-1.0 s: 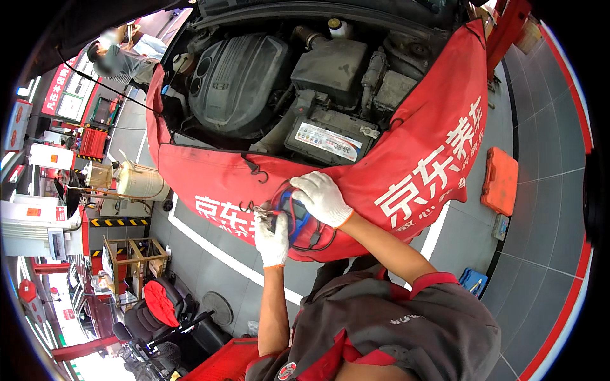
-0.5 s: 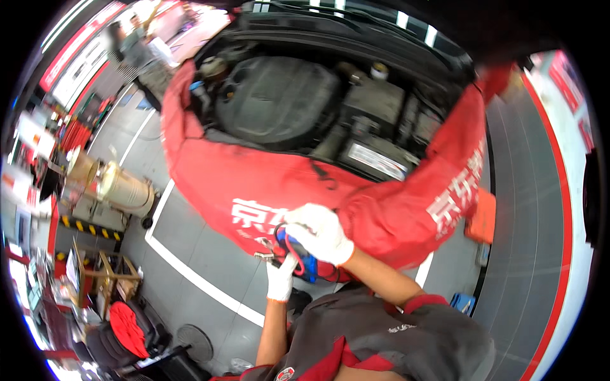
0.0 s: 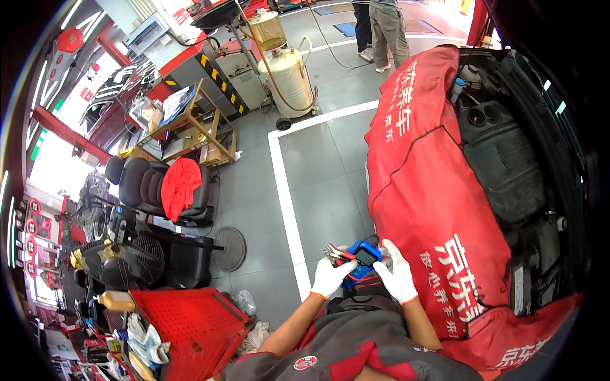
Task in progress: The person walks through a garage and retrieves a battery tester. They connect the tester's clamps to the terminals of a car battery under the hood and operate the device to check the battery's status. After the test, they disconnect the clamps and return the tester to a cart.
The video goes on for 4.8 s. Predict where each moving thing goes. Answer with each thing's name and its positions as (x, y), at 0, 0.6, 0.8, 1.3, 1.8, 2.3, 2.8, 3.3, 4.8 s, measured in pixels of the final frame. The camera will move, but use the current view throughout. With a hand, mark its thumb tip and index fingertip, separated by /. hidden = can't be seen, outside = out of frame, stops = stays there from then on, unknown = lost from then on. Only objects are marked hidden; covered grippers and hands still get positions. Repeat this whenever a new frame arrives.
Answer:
blue battery tester with clamp cables: (362, 261) (315, 156) (295, 146) (271, 117) (206, 125) (164, 125) (160, 117) (160, 117) hidden
left hand: (355, 262)/(348, 249) (306, 160)/(307, 162) (287, 146)/(290, 148) (264, 119)/(269, 120) (201, 124)/(205, 125) (158, 125)/(162, 126) (164, 114)/(169, 118) (193, 84)/(205, 83) (320, 146)/(327, 167)
right hand: (377, 266)/(385, 243) (324, 159)/(322, 155) (322, 126)/(323, 126) (357, 155)/(360, 158) (297, 117)/(299, 120) (243, 114)/(245, 117) (214, 98)/(215, 100) (204, 83)/(207, 84) (322, 164)/(326, 169)

